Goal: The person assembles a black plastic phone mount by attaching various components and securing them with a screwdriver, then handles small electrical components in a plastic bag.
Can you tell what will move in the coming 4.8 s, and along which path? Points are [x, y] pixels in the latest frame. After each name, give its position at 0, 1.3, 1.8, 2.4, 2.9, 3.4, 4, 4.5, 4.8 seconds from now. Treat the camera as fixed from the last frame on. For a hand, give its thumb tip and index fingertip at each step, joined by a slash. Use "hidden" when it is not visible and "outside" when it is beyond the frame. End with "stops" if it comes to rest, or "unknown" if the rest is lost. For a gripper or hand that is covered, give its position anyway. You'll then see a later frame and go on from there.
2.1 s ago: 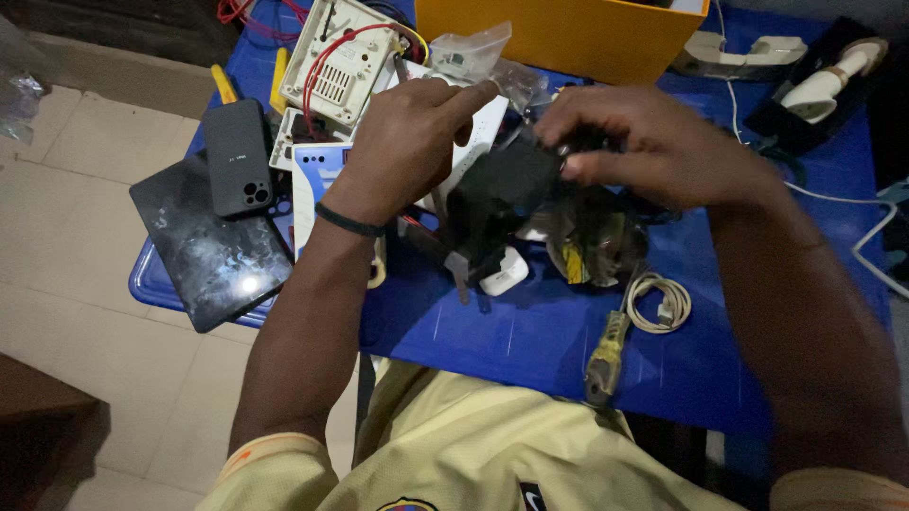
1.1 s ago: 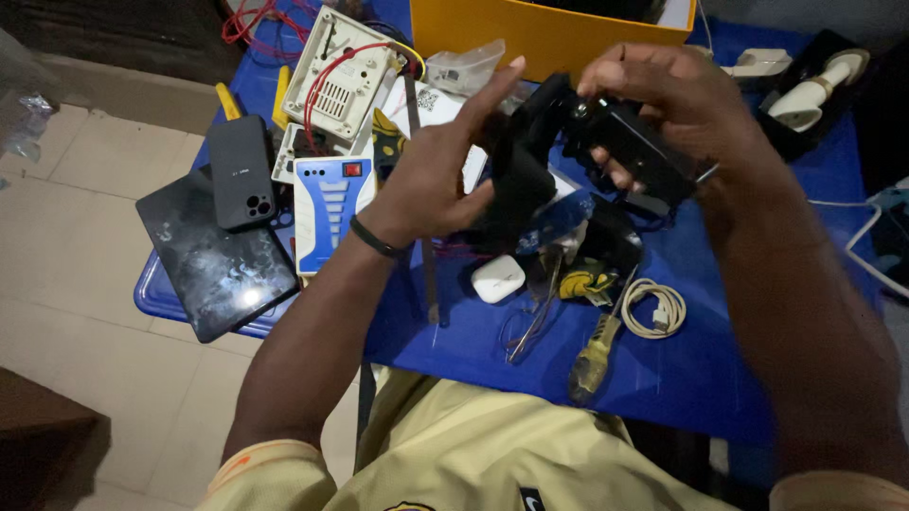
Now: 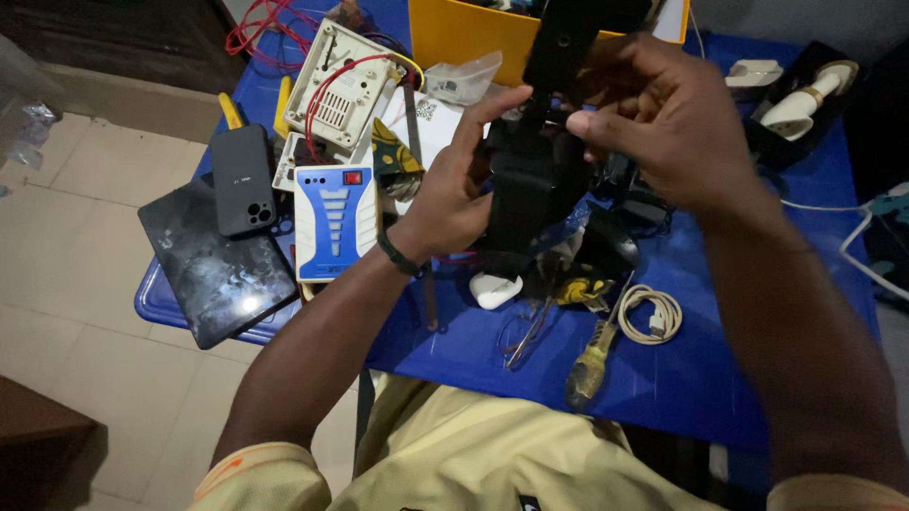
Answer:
black phone mount with strap: [540, 142] [552, 160] [487, 144] [444, 137] [414, 142] [526, 145] [541, 170] [541, 184] [545, 184]
yellow and green patterned cloth: [584, 291] [584, 291] [584, 291] [563, 277] [581, 189] [604, 141] [570, 141] [595, 117] [580, 126]
left hand: [533, 190]/[516, 94] [537, 230]/[527, 90] [465, 215]/[441, 71] [444, 188]/[362, 82] [488, 235]/[353, 152] [551, 236]/[484, 105] [555, 241]/[516, 99] [549, 224]/[539, 117] [556, 221]/[537, 117]
right hand: [575, 126]/[576, 71] [580, 126]/[587, 93] [574, 166]/[567, 147] [565, 297]/[582, 267] [564, 206]/[558, 171] [586, 164]/[607, 109] [581, 160]/[582, 126] [603, 146]/[615, 107] [600, 130]/[594, 116]

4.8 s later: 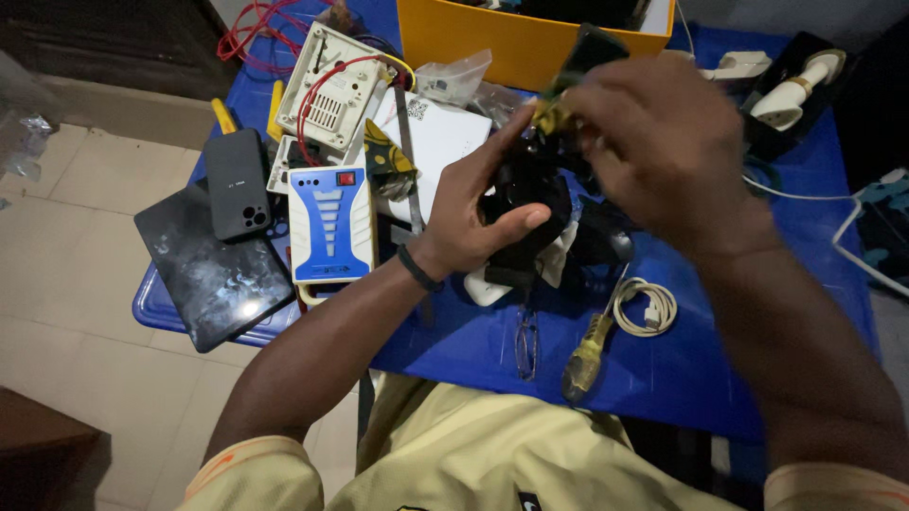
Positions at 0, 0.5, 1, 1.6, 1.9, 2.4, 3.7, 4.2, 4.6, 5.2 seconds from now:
black phone mount with strap: [533, 177] [532, 177] [541, 155] [537, 155] [544, 144] [537, 153] [532, 152] [523, 150] [504, 158] [500, 157]
yellow and green patterned cloth: [560, 116] [553, 156] [562, 175] [562, 196] [543, 209] [566, 205] [565, 159] [596, 83] [541, 142] [536, 149]
left hand: [544, 213]/[523, 111] [556, 240]/[535, 114] [561, 233]/[524, 110] [555, 239]/[519, 104] [556, 234]/[530, 112] [554, 246]/[510, 102] [557, 226]/[499, 102] [514, 170]/[500, 104] [517, 161]/[522, 100] [489, 156]/[527, 117]
right hand: [584, 122]/[577, 108] [563, 174]/[555, 143] [574, 196]/[566, 169] [587, 221]/[567, 192] [552, 246]/[517, 212] [587, 224]/[572, 198] [567, 177]/[564, 154] [602, 107]/[609, 91] [555, 165]/[546, 133] [537, 166]/[531, 140]

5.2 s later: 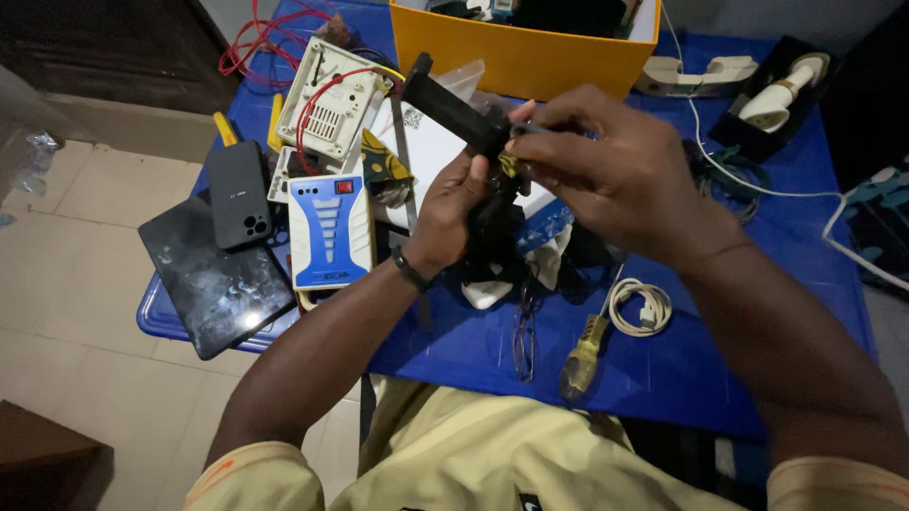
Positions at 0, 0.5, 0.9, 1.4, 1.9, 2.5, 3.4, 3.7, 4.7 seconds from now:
black phone mount with strap: [490, 163] [497, 163] [496, 170] [491, 169] [499, 168] [509, 206] [522, 177] [526, 183] [551, 192]
yellow and green patterned cloth: [518, 153] [543, 127] [529, 152] [530, 144] [539, 123] [539, 140] [566, 113] [564, 114] [547, 114]
left hand: [480, 162]/[516, 124] [491, 167]/[515, 129] [486, 169]/[505, 118] [486, 172]/[510, 100] [496, 176]/[515, 126] [522, 185]/[525, 126] [541, 197]/[533, 139] [540, 199]/[539, 154] [539, 202]/[551, 154]
right hand: [524, 170]/[517, 146] [551, 153]/[535, 137] [533, 175]/[512, 161] [545, 169]/[529, 150] [542, 156]/[525, 131] [534, 181]/[523, 150] [556, 132]/[561, 112] [566, 128]/[575, 79] [549, 149]/[547, 130]

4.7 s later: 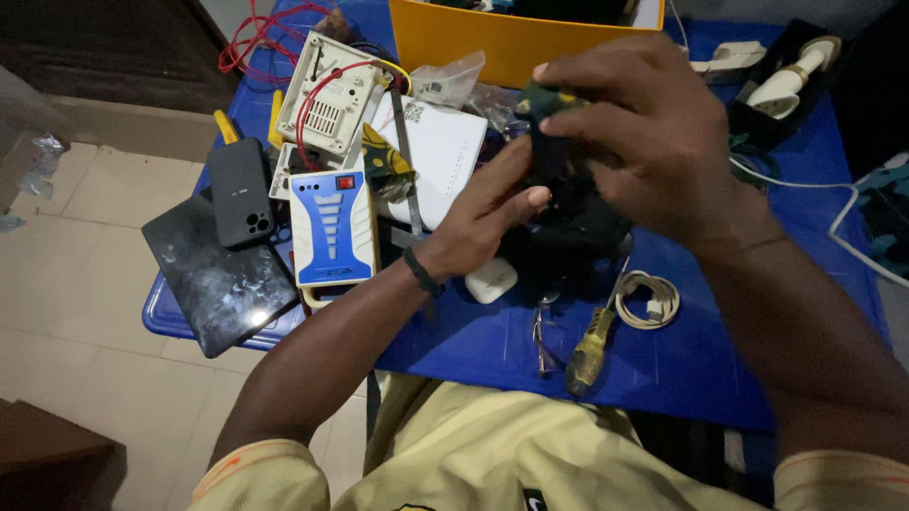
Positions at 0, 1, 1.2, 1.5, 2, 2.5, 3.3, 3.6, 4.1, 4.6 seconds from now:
black phone mount with strap: [554, 185] [511, 156] [504, 148] [508, 151] [511, 150] [510, 156] [518, 168] stops
yellow and green patterned cloth: [548, 104] [511, 160] [512, 160] [531, 159] [524, 154] [523, 141] [533, 138] [543, 142] [529, 153] [550, 164]
left hand: [542, 195]/[554, 146] [497, 191]/[482, 77] [514, 194]/[489, 91] [526, 189]/[496, 98] [529, 181]/[502, 95] [510, 159]/[474, 87] [488, 161]/[508, 110] [486, 162]/[500, 119] [494, 158]/[505, 116] [504, 155]/[505, 104]
right hand: [551, 140]/[549, 120] [529, 191]/[513, 166] [540, 177]/[522, 149] [539, 179]/[536, 147] [540, 179]/[549, 158] [532, 169]/[531, 145] [538, 151]/[538, 121] [541, 156]/[542, 124] [541, 165]/[538, 138] [527, 166]/[529, 139]

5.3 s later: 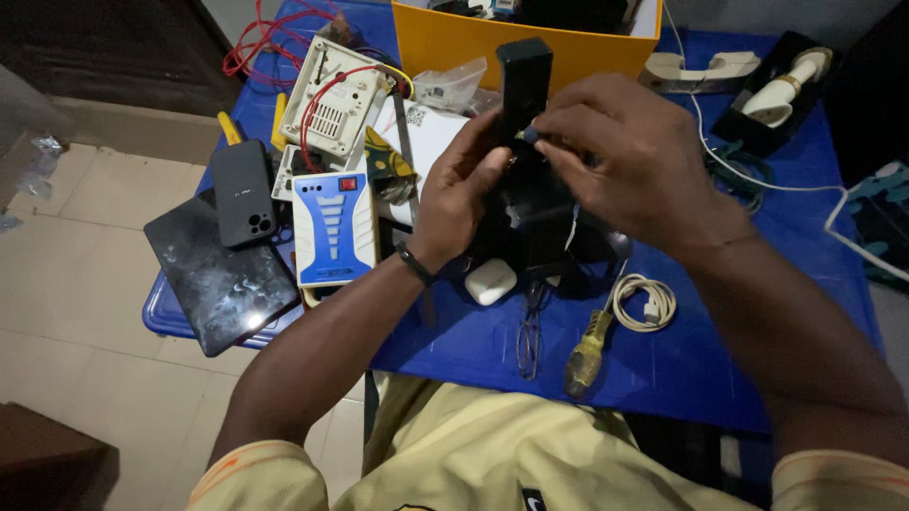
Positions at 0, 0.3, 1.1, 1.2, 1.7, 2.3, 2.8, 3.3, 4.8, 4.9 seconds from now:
black phone mount with strap: [528, 170] [525, 172] [511, 162] [515, 161] [513, 165] [495, 158] [499, 163] [506, 162] [496, 171] [499, 177]
yellow and green patterned cloth: [537, 138] [543, 125] [531, 163] [517, 171] [570, 150] [509, 183] [513, 182] hidden [567, 153] [566, 151]
left hand: [502, 158]/[507, 112] [504, 156]/[505, 111] [491, 144]/[492, 108] [498, 147]/[500, 111] [493, 148]/[490, 108] [473, 145]/[475, 104] [477, 153]/[469, 108] [489, 158]/[483, 118] [479, 150]/[494, 123] [487, 153]/[504, 126]
right hand: [543, 150]/[544, 119] [539, 142]/[547, 112] [557, 181]/[540, 161] [539, 190]/[522, 164] [585, 160]/[572, 135] [531, 200]/[516, 183] [545, 204]/[521, 177] [553, 269]/[533, 265] [547, 179]/[537, 149] [550, 185]/[540, 163]

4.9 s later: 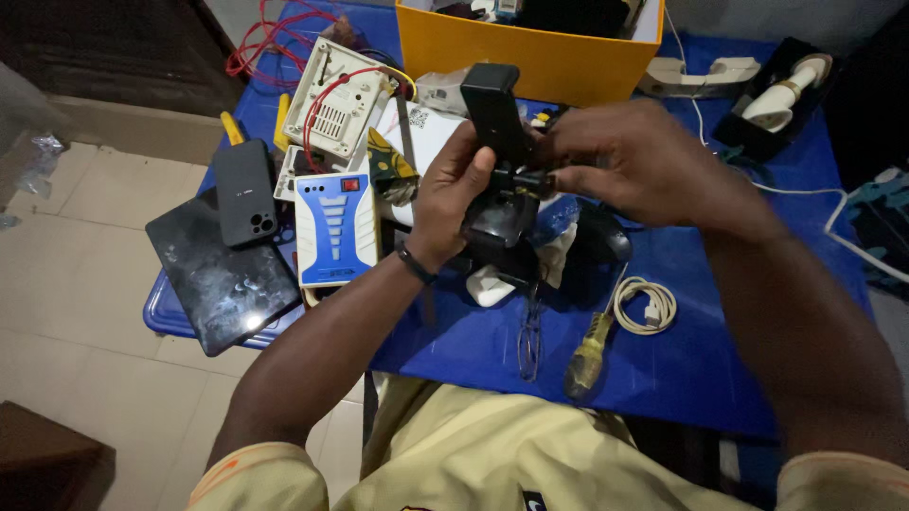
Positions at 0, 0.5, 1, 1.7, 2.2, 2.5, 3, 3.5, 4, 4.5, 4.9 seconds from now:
black phone mount with strap: [503, 177] [498, 169] [483, 163] [489, 178] [494, 177] [483, 177] [506, 172] [510, 183] [513, 183] [501, 168] [515, 168]
yellow and green patterned cloth: [570, 153] [565, 144] [540, 173] [517, 176] [561, 108] [512, 156] [537, 126] [516, 142] [518, 144] [517, 162] [558, 136]
left hand: [492, 154]/[509, 127] [482, 140]/[505, 113] [472, 128]/[485, 107] [495, 155]/[506, 150] [485, 163]/[499, 105] [478, 160]/[489, 141] [475, 150]/[515, 134] [507, 171]/[519, 145] [517, 185]/[515, 133] [530, 198]/[523, 132] [545, 208]/[545, 157]
right hand: [554, 186]/[543, 164] [549, 162]/[550, 132] [517, 188]/[517, 156] [515, 196]/[519, 164] [561, 121]/[576, 99] [511, 178]/[520, 143] [537, 144]/[545, 114] [529, 167]/[538, 134] [537, 164]/[537, 140] [544, 181]/[538, 151] [570, 149]/[564, 128]

